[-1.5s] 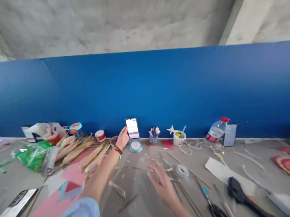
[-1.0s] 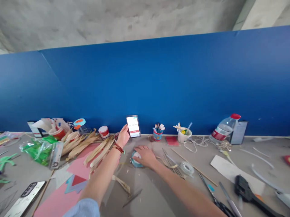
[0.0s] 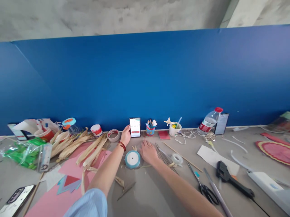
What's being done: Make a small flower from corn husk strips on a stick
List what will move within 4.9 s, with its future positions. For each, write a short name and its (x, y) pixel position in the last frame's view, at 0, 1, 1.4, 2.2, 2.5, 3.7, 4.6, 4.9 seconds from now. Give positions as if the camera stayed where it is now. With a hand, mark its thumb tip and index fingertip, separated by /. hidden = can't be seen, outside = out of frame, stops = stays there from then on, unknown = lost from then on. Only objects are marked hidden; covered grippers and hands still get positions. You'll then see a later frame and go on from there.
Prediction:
left hand: (130, 126)/(131, 124) (128, 194)/(134, 187) outside (122, 184)/(124, 184) (121, 172)/(121, 174) (140, 186)/(139, 191) (144, 190)/(147, 188) (145, 188)/(148, 189)
right hand: (140, 149)/(141, 144) (160, 157)/(158, 157) (178, 141)/(176, 137) (147, 201)/(143, 198) (150, 207)/(146, 202) (160, 175)/(156, 174) (148, 193)/(148, 192) (150, 189)/(149, 187)

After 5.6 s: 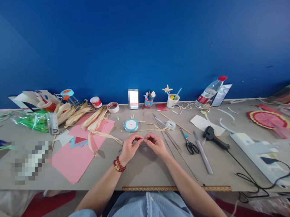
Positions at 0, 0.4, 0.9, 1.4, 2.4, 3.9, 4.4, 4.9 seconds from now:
short corn husk scrap: hidden hidden hidden hidden (135, 140) (139, 151) hidden hidden
left hand: (142, 139)/(142, 140) (132, 132)/(133, 133) (118, 120)/(119, 119) (115, 128)/(118, 128) (129, 134)/(131, 134) (136, 148)/(137, 151) (94, 148)/(93, 146) (94, 136)/(95, 135)
right hand: (145, 140)/(145, 141) (147, 136)/(146, 137) (152, 123)/(151, 125) (151, 127)/(149, 126) (140, 144)/(140, 146) (141, 152)/(140, 150) (147, 129)/(147, 126) (142, 141)/(140, 141)

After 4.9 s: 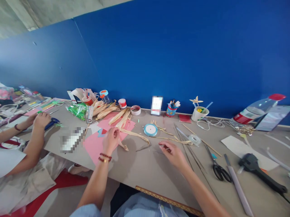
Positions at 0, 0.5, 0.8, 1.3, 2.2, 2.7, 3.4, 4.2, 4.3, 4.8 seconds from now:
large dried corn husk: (120, 117) (113, 115) (114, 122) (122, 118) (117, 121) (127, 124) stops
thin corn husk strip: hidden hidden hidden (126, 130) (145, 130) (168, 143) (165, 158) (164, 165) (166, 166) (163, 161)
left hand: (118, 131)/(118, 130) (109, 123)/(110, 122) (114, 135)/(115, 139) (119, 124)/(118, 129) (113, 132)/(114, 131) (124, 133)/(124, 128) (161, 158)/(163, 160) (162, 163)/(161, 168) (162, 164)/(161, 167) (161, 161)/(161, 165)
right hand: (161, 147)/(159, 146) (163, 153)/(160, 153) (155, 156)/(152, 155) (128, 132)/(127, 131) (150, 142)/(148, 140) (172, 156)/(171, 144) (171, 162)/(168, 162) (169, 165)/(169, 171) (170, 164)/(170, 172) (167, 163)/(166, 165)

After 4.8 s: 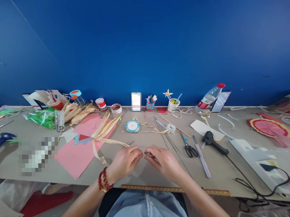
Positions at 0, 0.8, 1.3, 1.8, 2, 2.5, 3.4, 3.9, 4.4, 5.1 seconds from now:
left hand: (141, 155)/(142, 158) (140, 154)/(143, 157) (134, 155)/(142, 153) (141, 154)/(144, 149) (143, 154)/(141, 153) (141, 152)/(141, 153) (137, 150)/(136, 152) (143, 156)/(142, 156) (142, 153)/(141, 152) (141, 157)/(144, 153)
right hand: (147, 155)/(147, 158) (150, 152)/(153, 160) (150, 147)/(152, 159) (144, 152)/(145, 162) (142, 154)/(144, 164) (144, 154)/(142, 151) (148, 162)/(144, 157) (148, 151)/(147, 150) (149, 157)/(146, 158) (146, 156)/(145, 156)

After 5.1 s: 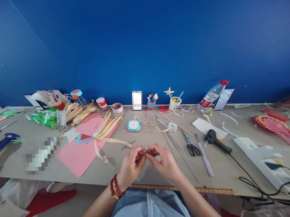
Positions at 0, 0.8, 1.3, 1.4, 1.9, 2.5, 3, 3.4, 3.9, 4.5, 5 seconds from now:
thin corn husk strip: (145, 152) (148, 152) (148, 152) (148, 152) (145, 151) (146, 158) (147, 158) (146, 156) (143, 154) stops
left hand: (143, 156)/(146, 152) (140, 156)/(144, 152) (141, 155)/(143, 155) (141, 154)/(142, 155) (137, 149)/(137, 150) (138, 151)/(139, 155) (138, 154)/(145, 151) (140, 155)/(143, 155) (139, 154)/(141, 158) (139, 153)/(141, 159) (140, 152)/(142, 155)
right hand: (148, 155)/(147, 155) (159, 147)/(159, 150) (161, 146)/(160, 149) (161, 146)/(160, 150) (158, 150)/(156, 153) (144, 154)/(147, 159) (146, 151)/(147, 158) (146, 153)/(148, 159) (146, 152)/(147, 159) (146, 152)/(147, 158) (144, 154)/(144, 159)

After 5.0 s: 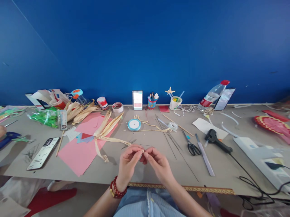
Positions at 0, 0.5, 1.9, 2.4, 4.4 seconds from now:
thin corn husk strip: (144, 152) (143, 152) (138, 149) (140, 151) (138, 135)
left hand: (140, 151)/(143, 154) (141, 151)/(142, 154) (137, 148)/(138, 152) (139, 150)/(140, 153) (138, 134)/(137, 138)
right hand: (145, 153)/(144, 158) (143, 153)/(143, 161) (164, 141)/(163, 140) (170, 141)/(170, 142) (150, 153)/(147, 154)

